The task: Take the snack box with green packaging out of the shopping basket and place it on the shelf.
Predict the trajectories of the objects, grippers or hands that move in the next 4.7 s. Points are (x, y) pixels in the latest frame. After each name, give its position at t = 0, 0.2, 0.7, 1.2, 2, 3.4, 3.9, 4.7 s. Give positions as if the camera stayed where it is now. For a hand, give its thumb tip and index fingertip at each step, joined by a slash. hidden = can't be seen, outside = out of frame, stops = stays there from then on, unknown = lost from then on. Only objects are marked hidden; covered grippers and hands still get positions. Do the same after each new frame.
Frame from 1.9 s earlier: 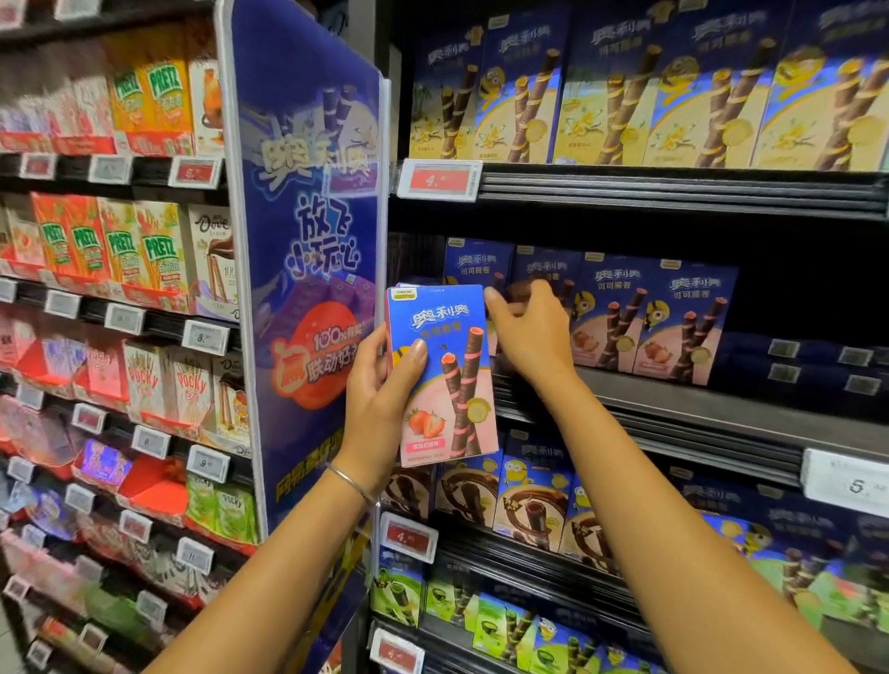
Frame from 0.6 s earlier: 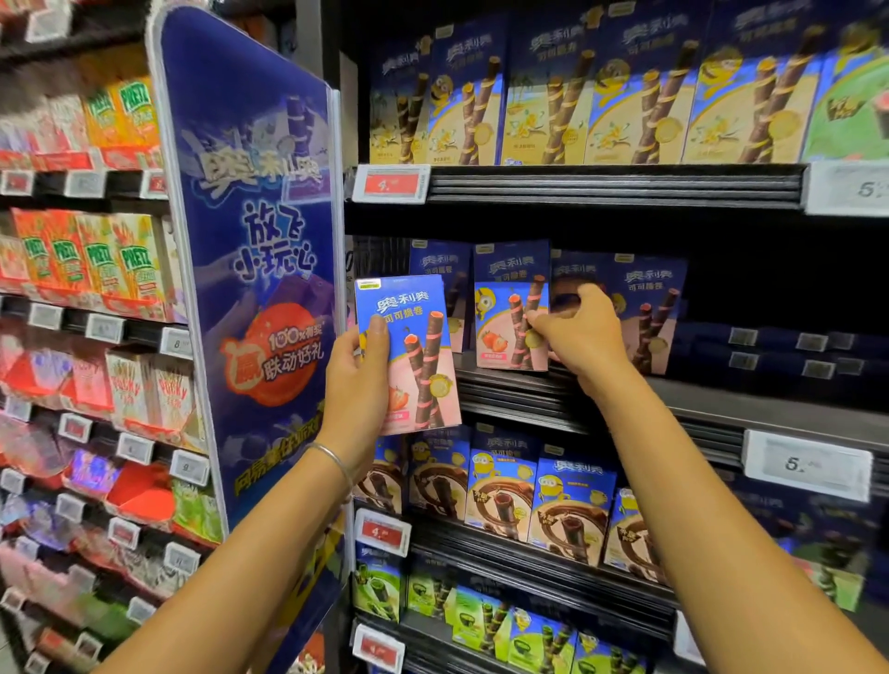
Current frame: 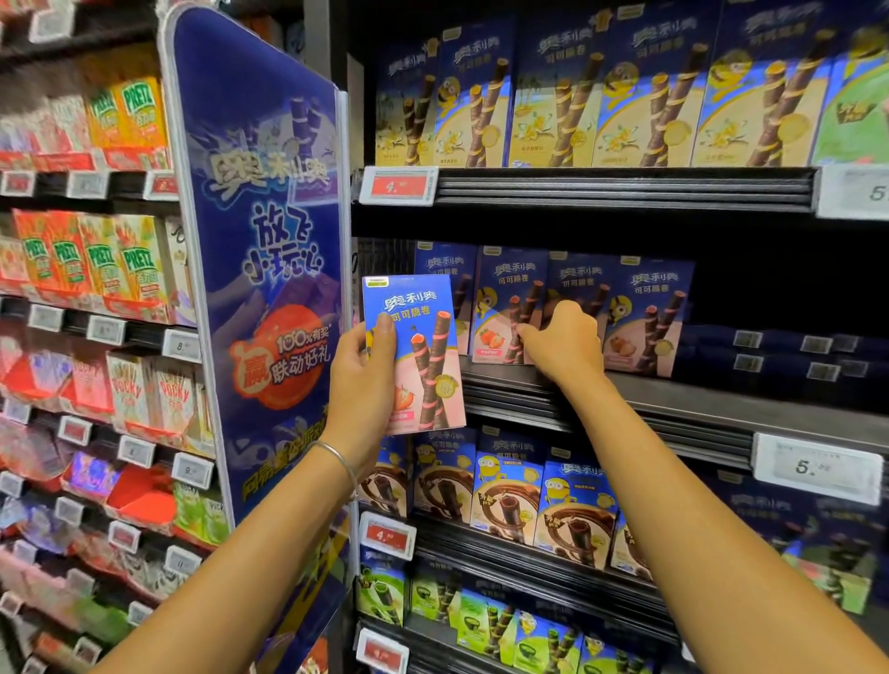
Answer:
pink and blue wafer roll box: (508, 306) (507, 305) (503, 302) (547, 291) stops
pink and blue wafer roll box: (414, 353) (415, 356) (429, 360) (452, 349) (606, 300) (573, 311) stops
pink and blue wafer roll box: hidden hidden hidden hidden (481, 317) (545, 315) (661, 325) (651, 319)
pink and blue wafer roll box: hidden hidden hidden hidden (429, 270) hidden (446, 288) (442, 285)
left hand: (380, 318)/(395, 335) (380, 319)/(390, 334) (399, 325)/(414, 340) (419, 313)/(425, 322) (458, 304)/(448, 292) (520, 303)/(513, 291) (509, 308)/(447, 278) (500, 319)/(404, 281)
right hand: (522, 324)/(549, 326) (503, 325)/(543, 329) (497, 322)/(538, 331) (466, 344)/(490, 345) (601, 324)/(627, 313) (561, 324)/(579, 313) (669, 337)/(702, 328) (623, 338)/(657, 339)

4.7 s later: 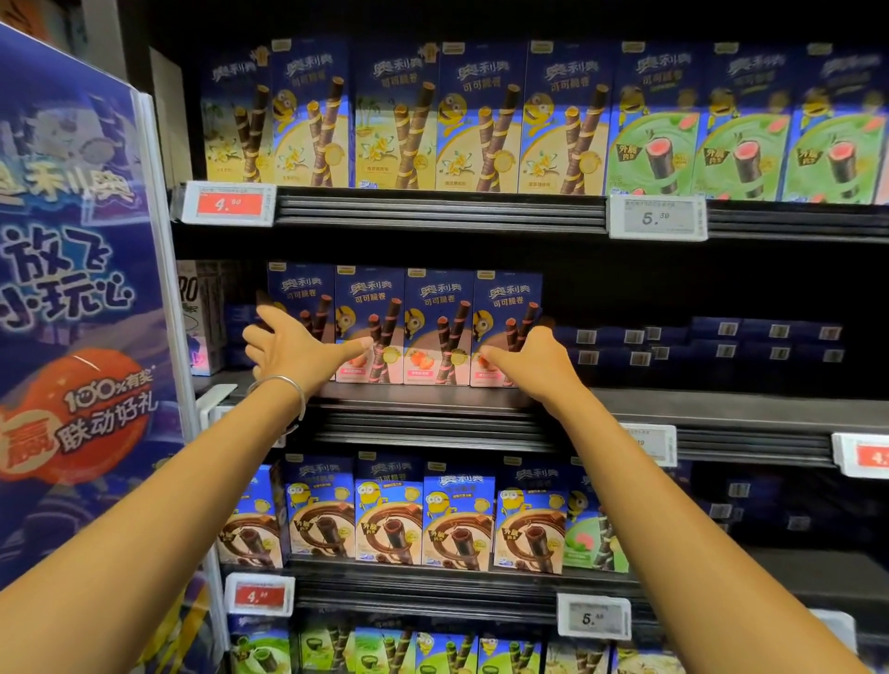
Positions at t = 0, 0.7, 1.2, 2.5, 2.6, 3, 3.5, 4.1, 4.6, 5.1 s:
left hand: (367, 339)/(258, 306) (370, 341)/(260, 315) (366, 330)/(259, 307) outside outside outside outside outside outside outside
right hand: (484, 348)/(512, 346) (483, 352)/(506, 350) (498, 342)/(530, 338) outside outside outside outside outside outside outside

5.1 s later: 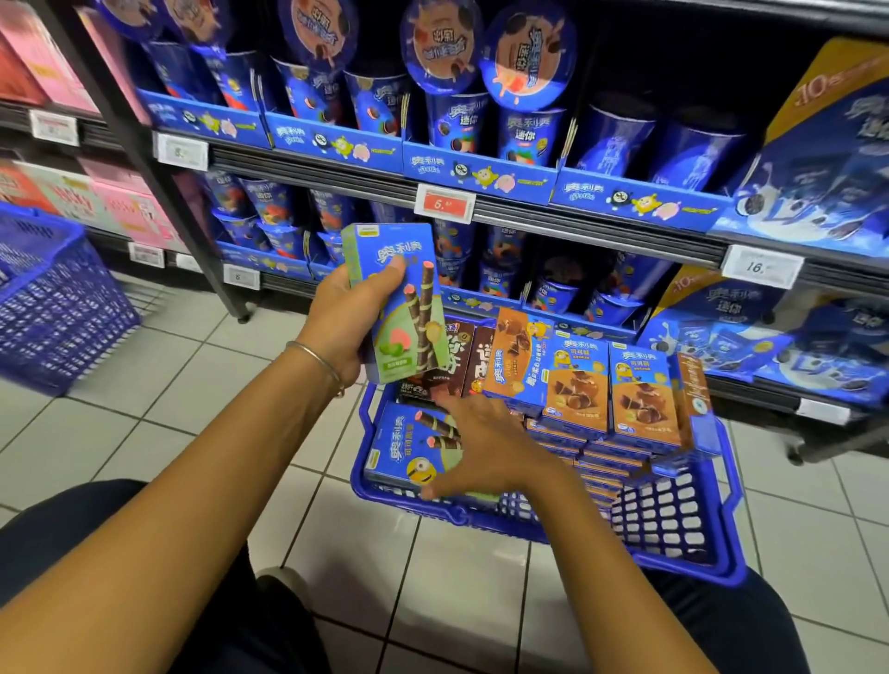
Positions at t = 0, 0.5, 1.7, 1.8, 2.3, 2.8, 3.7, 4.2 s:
green and blue wafer roll box: (399, 302) (379, 262) hidden hidden hidden (389, 281) hidden hidden
green and blue wafer roll box: (431, 450) (505, 345) (415, 274) (414, 273) (380, 264) (408, 288) hidden hidden
green and blue wafer roll box: hidden (430, 454) (430, 454) (423, 452) (489, 361) (453, 300) (427, 275) (417, 267)
left hand: (402, 264)/(405, 269) (374, 244)/(378, 245) (418, 257)/(407, 265) (417, 257)/(409, 265) (386, 247)/(378, 255) (413, 256)/(432, 276) (433, 269)/(398, 255) (426, 253)/(402, 251)
right hand: (421, 492)/(437, 403) (477, 346)/(509, 334) (434, 417)/(446, 390) (421, 486)/(441, 424) (476, 368)/(492, 345) (474, 299)/(484, 265) (453, 377)/(444, 371) (427, 456)/(448, 416)

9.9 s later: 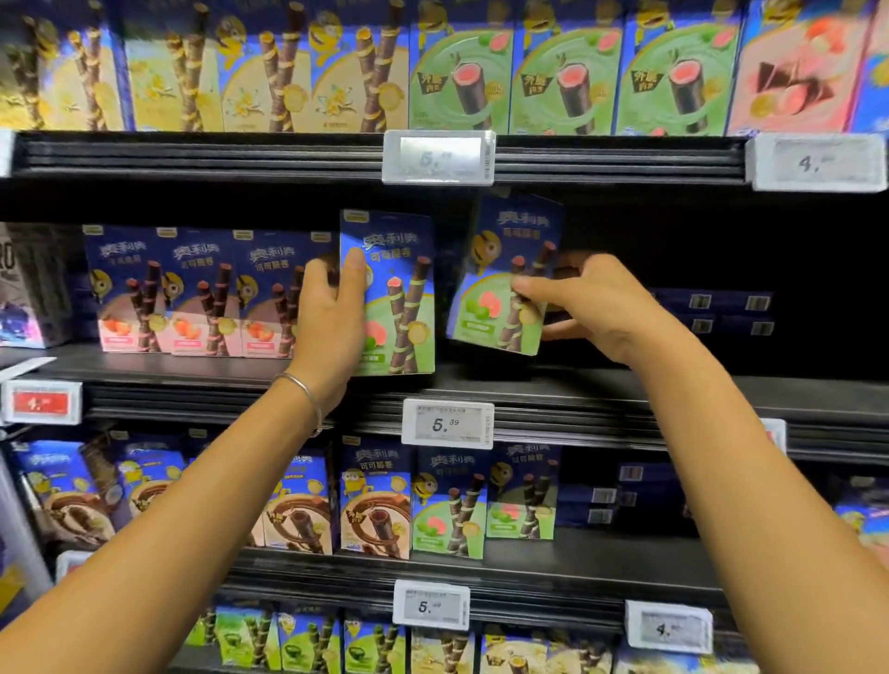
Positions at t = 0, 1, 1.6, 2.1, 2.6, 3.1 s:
green and blue wafer roll box: hidden hidden hidden (402, 245) (426, 302) (418, 301)
green and blue wafer roll box: (389, 293) (384, 292) (395, 291) (457, 289) (584, 299) (559, 293)
green and blue wafer roll box: (506, 272) (493, 290) stops
left hand: (349, 249)/(354, 280) (341, 251)/(346, 281) (351, 246)/(358, 273) (379, 236)/(402, 260) (388, 268)/(390, 295) (380, 265)/(385, 292)
right hand: (512, 287)/(522, 279) (494, 293)/(501, 291) (501, 273)/(514, 282) (470, 295)/(484, 283) (583, 299)/(595, 297) (556, 291)/(571, 291)

